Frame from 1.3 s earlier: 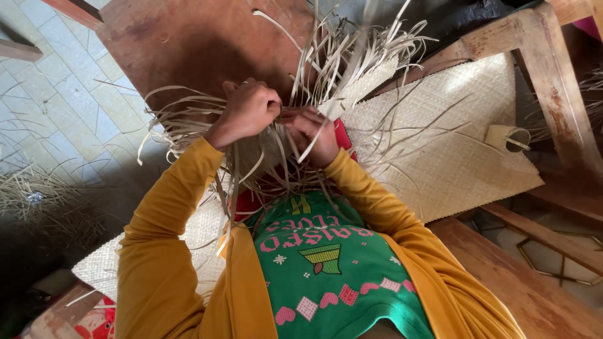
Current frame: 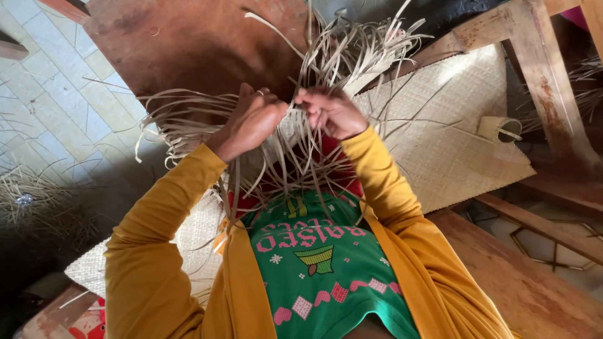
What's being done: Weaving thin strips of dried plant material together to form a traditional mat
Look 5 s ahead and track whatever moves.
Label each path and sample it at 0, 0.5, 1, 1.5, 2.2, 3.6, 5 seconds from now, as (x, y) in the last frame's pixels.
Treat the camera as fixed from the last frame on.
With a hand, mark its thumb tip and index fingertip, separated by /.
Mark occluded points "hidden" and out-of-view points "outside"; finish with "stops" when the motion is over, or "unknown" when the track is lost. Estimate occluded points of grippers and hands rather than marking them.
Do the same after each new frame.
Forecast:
right hand: (304, 94)/(300, 103) (297, 106)/(296, 105) (290, 122)/(291, 115) (290, 134)/(290, 126) (295, 124)/(293, 128) (293, 131)/(297, 122) (305, 110)/(301, 104)

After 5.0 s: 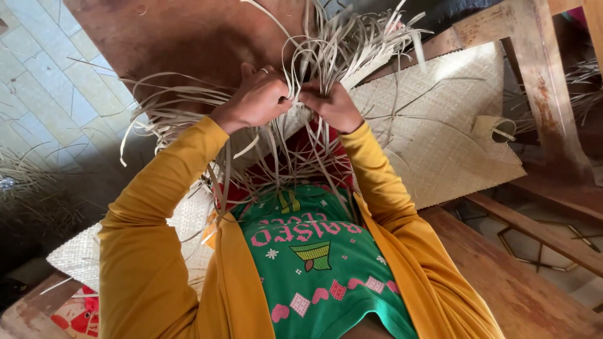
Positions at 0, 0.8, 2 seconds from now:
right hand: (303, 98)/(299, 92) (314, 135)/(314, 126) (312, 97)/(310, 95)

